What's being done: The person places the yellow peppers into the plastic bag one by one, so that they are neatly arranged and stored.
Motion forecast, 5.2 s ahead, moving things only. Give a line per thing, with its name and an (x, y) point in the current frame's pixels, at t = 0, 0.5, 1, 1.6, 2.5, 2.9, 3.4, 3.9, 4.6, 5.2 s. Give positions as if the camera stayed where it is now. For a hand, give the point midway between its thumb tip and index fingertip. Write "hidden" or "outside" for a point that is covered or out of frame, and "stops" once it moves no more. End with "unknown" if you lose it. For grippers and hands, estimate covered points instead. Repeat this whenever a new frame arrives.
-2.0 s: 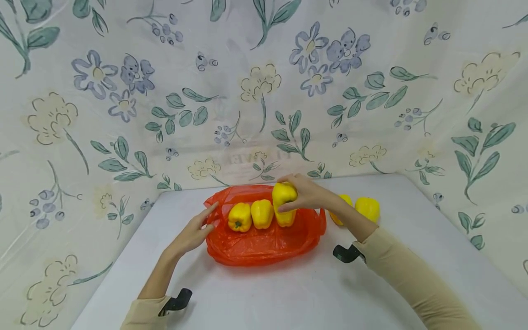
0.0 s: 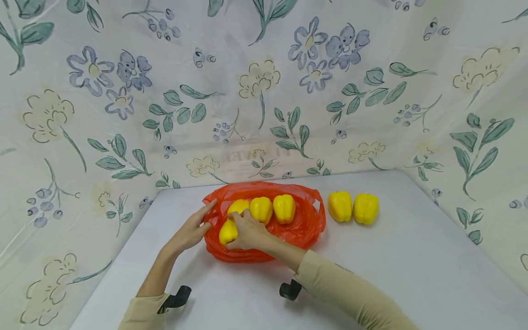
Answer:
yellow bell pepper: (366, 209) (366, 209) (366, 209) (366, 209) (366, 209) (366, 209) (366, 206) (366, 207) (363, 193) (354, 182)
right hand: (222, 232) (223, 230) (253, 207) (323, 185) (363, 192) (359, 201) (355, 206) (356, 206) (353, 195) (343, 183)

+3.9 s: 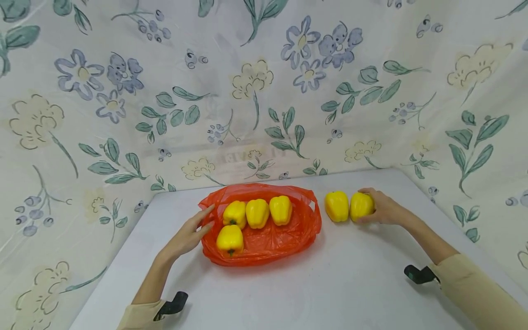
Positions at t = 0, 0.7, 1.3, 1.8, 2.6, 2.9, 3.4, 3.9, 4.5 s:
yellow bell pepper: (361, 207) (358, 193) (349, 183) (334, 184) (303, 184) (286, 187) (267, 203) (258, 222) (257, 233)
right hand: (353, 206) (349, 195) (338, 184) (326, 184) (295, 184) (278, 188) (258, 206) (249, 222) (249, 233)

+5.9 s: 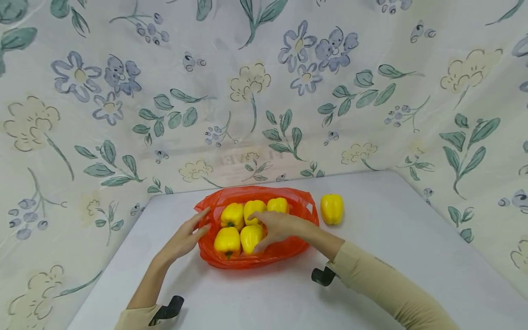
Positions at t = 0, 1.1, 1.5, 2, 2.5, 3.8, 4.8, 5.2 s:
yellow bell pepper: (332, 209) (332, 209) (332, 209) (332, 209) (332, 209) (331, 208) (333, 188) (327, 186)
right hand: (246, 235) (295, 199) (312, 196) (327, 196) (324, 205) (323, 208) (324, 189) (318, 187)

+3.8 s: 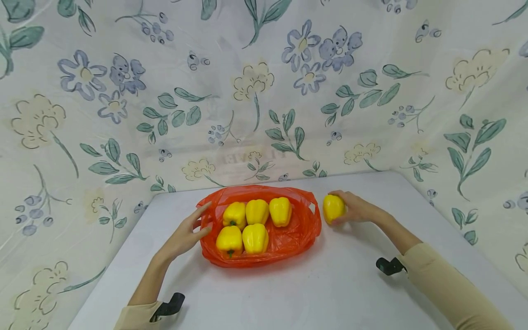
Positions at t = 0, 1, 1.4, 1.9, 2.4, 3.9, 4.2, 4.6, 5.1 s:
yellow bell pepper: (333, 208) (336, 188) (330, 186) (316, 190) (301, 196) (282, 233) stops
right hand: (325, 208) (327, 189) (320, 187) (307, 191) (291, 198) (275, 233) stops

